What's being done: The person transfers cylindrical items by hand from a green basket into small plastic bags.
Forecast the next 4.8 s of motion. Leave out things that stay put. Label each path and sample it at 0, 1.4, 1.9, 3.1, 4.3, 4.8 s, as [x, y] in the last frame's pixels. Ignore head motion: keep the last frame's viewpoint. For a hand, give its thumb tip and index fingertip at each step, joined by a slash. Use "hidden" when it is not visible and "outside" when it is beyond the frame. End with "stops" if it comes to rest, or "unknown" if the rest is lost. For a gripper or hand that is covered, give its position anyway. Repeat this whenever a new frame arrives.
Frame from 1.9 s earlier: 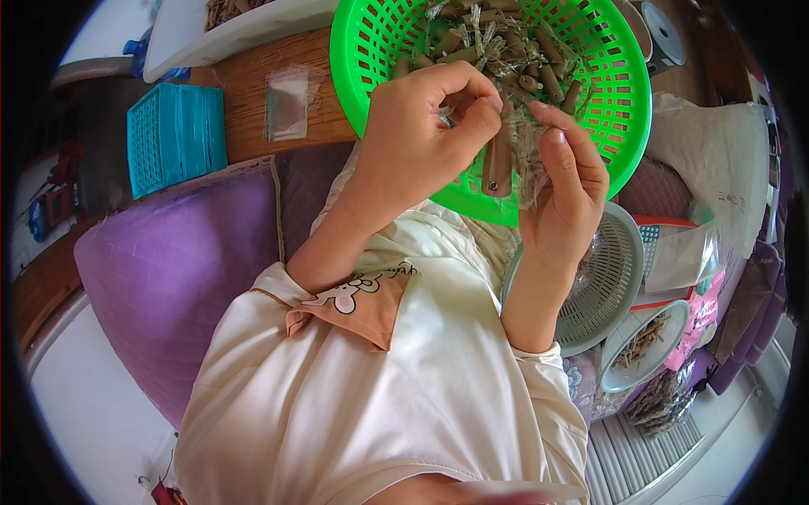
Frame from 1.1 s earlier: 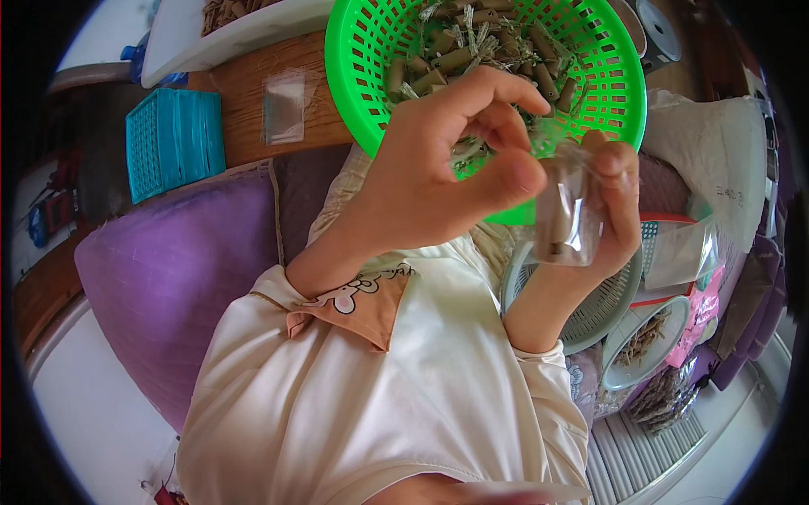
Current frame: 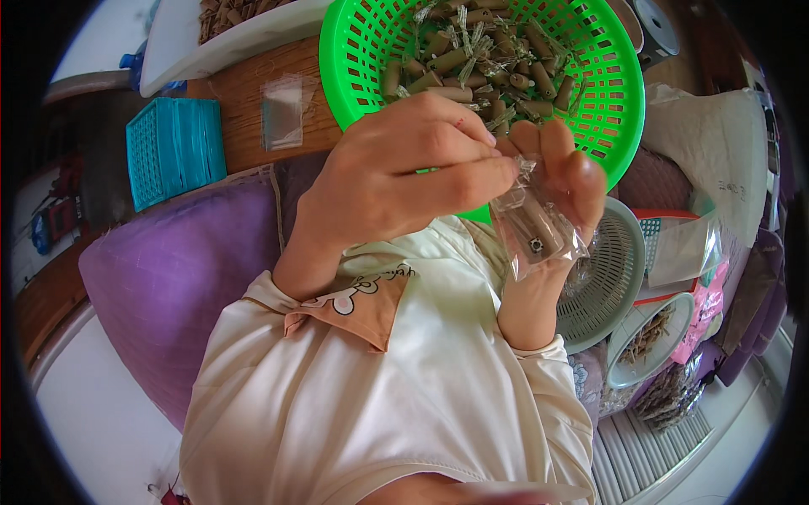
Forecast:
brown cylinder with tassel: hidden [460, 105] [547, 53] [631, 108] [504, 148] [478, 133]
small clear plastic bag: hidden [262, 91] [271, 83] [486, 112] [471, 149] [488, 132]
left hand: [487, 175]/[507, 173] [262, 110]/[252, 112] [259, 99]/[244, 71] [456, 118]/[456, 103] [489, 172]/[488, 121] [489, 152]/[483, 103]
right hand: [568, 159]/[562, 186] [457, 113]/[469, 105] [548, 73]/[557, 59] [635, 137]/[649, 105] [529, 146]/[537, 123] [502, 151]/[516, 99]

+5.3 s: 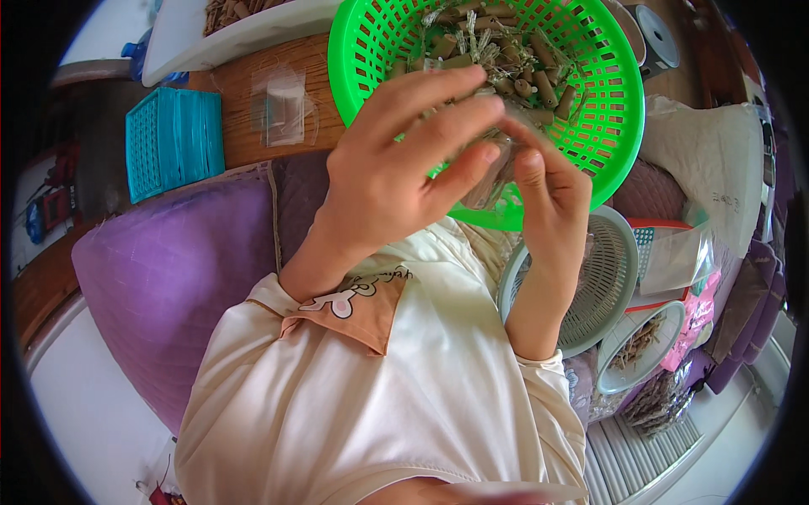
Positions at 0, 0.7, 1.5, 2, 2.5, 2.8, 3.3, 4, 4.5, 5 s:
brown cylinder with tassel: [487, 177] [468, 193] [505, 190] [518, 217] hidden hidden hidden hidden hidden hidden
small clear plastic bag: [490, 170] [466, 197] [515, 196] [517, 225] hidden hidden hidden hidden hidden hidden
brown cylinder with tassel: hidden hidden hidden hidden hidden hidden [576, 67] [631, 37] [585, 76] [591, 89]
left hand: [486, 141]/[486, 97] [397, 56]/[404, 52] [491, 129]/[482, 131] [498, 151]/[500, 148] unknown
right hand: [512, 149]/[498, 120] [477, 199]/[479, 163] [582, 160]/[535, 128] [535, 200]/[570, 237] [637, 255]/[647, 236] [544, 100]/[546, 88] [585, 62]/[574, 51] [673, 93]/[649, 40] [621, 116]/[601, 71] [608, 114]/[571, 67]

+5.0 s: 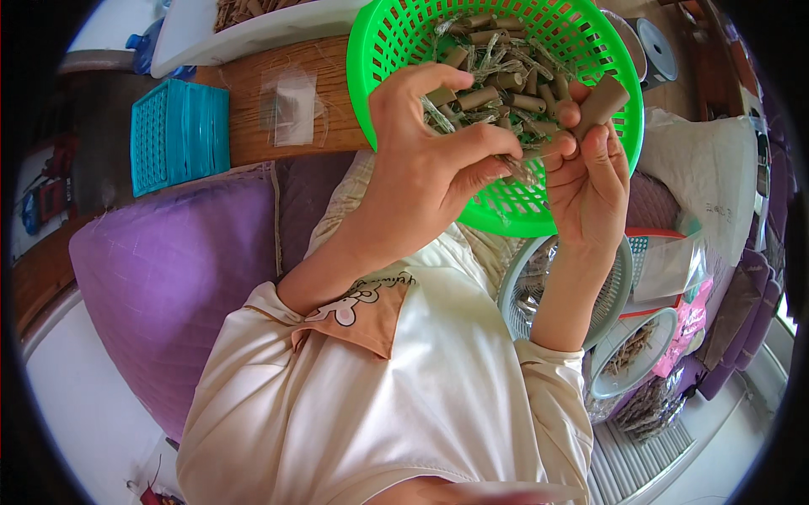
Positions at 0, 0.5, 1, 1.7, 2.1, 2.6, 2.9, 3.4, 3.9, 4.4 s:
brown cylinder with tassel: [598, 107] [580, 120] [566, 135] [492, 139] [536, 118] [540, 116] [521, 108] [462, 83] [453, 65] [482, 89]
small clear plastic bag: hidden hidden hidden hidden hidden [276, 90] [284, 89] [305, 68] [387, 109] [425, 95]
left hand: [493, 141]/[498, 103] [505, 187]/[504, 174] [501, 193]/[491, 180] [475, 179]/[470, 154] [291, 72]/[273, 70] [258, 94]/[249, 95] [273, 86]/[262, 78] [292, 81]/[283, 69] [387, 114]/[371, 68] [405, 119]/[392, 74]
right hand: [612, 131]/[581, 87] [588, 141]/[579, 95] [548, 153]/[553, 122] [502, 152]/[488, 110] [549, 139]/[545, 101] [556, 135]/[549, 98] [537, 127]/[540, 102] [477, 107]/[488, 74] [468, 91]/[492, 64] [503, 101]/[508, 79]

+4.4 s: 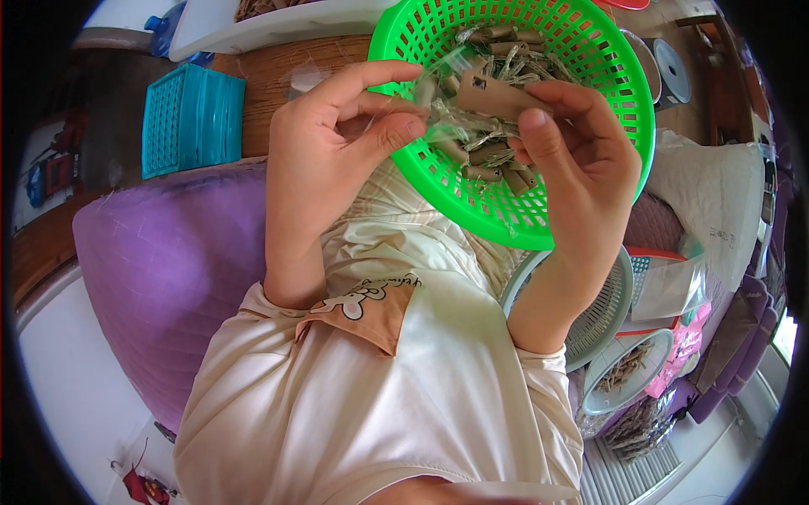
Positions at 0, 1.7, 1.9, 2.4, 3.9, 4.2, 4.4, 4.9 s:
brown cylinder with tassel: [502, 100] [498, 142] [496, 156] [470, 170] hidden hidden hidden hidden
small clear plastic bag: [445, 101] [512, 130] [496, 165] [475, 177] hidden hidden hidden hidden
left hand: [424, 123]/[414, 77] [491, 122]/[491, 71] [484, 120]/[508, 96] [350, 42]/[368, 37] unknown
right hand: [522, 114]/[528, 92] [524, 125]/[514, 96] [507, 135]/[506, 103] [504, 174]/[496, 143] [588, 353]/[594, 333] unknown

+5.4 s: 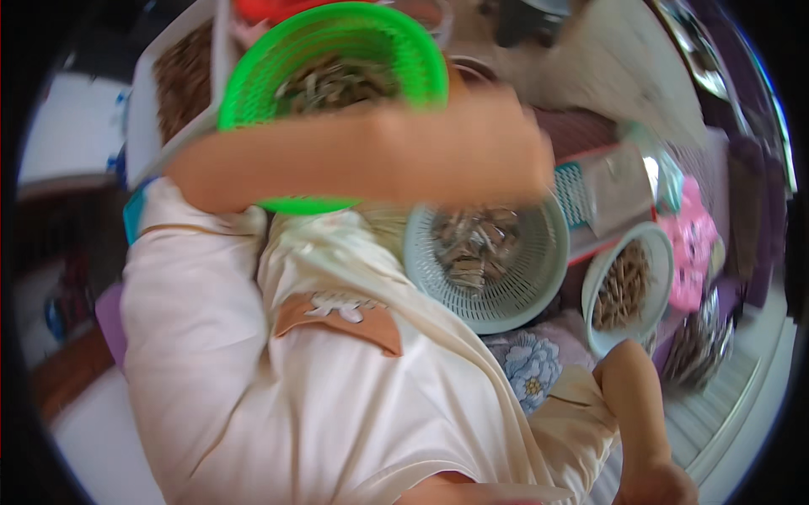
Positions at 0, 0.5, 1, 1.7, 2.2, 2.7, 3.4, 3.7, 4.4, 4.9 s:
brown cylinder with tassel: hidden hidden hidden [361, 92] [340, 79] [298, 83] [338, 79] [322, 89] [295, 132] [322, 140]
small clear plastic bag: hidden [215, 178] [215, 188] [207, 180] [243, 160] [294, 135] [290, 141] [299, 155] [304, 160] [309, 157]
left hand: [492, 185]/[501, 175] [216, 184]/[216, 183] [219, 185]/[206, 190] [199, 185]/[192, 188] [234, 175]/[240, 140] [293, 150]/[298, 135] [289, 143]/[284, 134] [308, 160]/[297, 148] [318, 177]/[303, 152] [326, 175]/[315, 133]
right hand: outside outside outside [366, 97]/[365, 86] [336, 88]/[342, 87] [304, 104]/[291, 93] [339, 87]/[348, 65] [322, 106]/[336, 74] [307, 133]/[300, 115] [326, 139]/[327, 123]

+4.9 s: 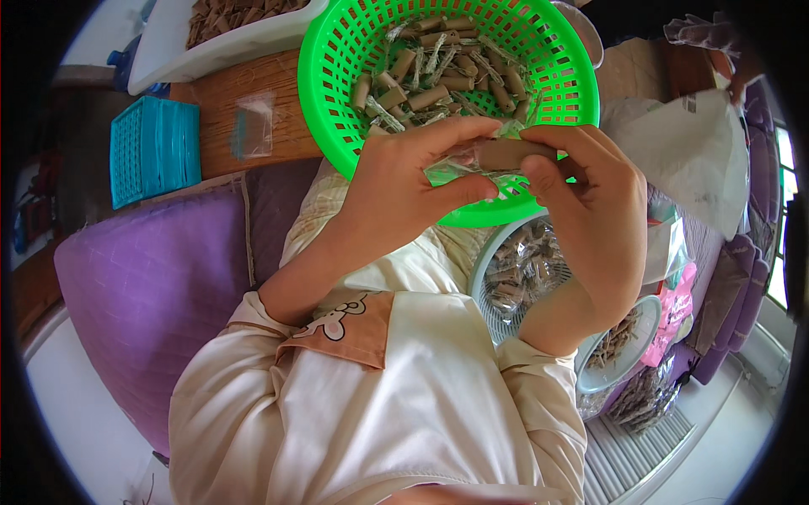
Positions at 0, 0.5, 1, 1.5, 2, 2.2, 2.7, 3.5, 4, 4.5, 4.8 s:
brown cylinder with tassel: [516, 155] [468, 143] [458, 150] [496, 216] [526, 207] [511, 198] [479, 181] [491, 225] [532, 197] [529, 198] [521, 197]
small clear plastic bag: [468, 157] [466, 144] [480, 156] [512, 207] [540, 200] [516, 186] [490, 171] [484, 214] [540, 200] [536, 199] [519, 186]
left hand: [487, 193]/[486, 129] [482, 170]/[479, 110] [488, 174]/[481, 137] [503, 213]/[507, 160] [539, 211]/[531, 126] [523, 209]/[515, 125] [474, 163]/[498, 150] [310, 46]/[314, 28] [479, 164]/[493, 171] [485, 213]/[488, 175] [510, 197]/[491, 170]
right hand: [528, 160]/[531, 138] [487, 149]/[497, 124] [501, 191]/[522, 144] [642, 324]/[653, 329] [605, 257]/[594, 211] [562, 215]/[521, 149] [503, 180]/[486, 150] [504, 227]/[505, 200] [581, 201]/[571, 171] [579, 203]/[562, 173] [556, 207]/[540, 173]

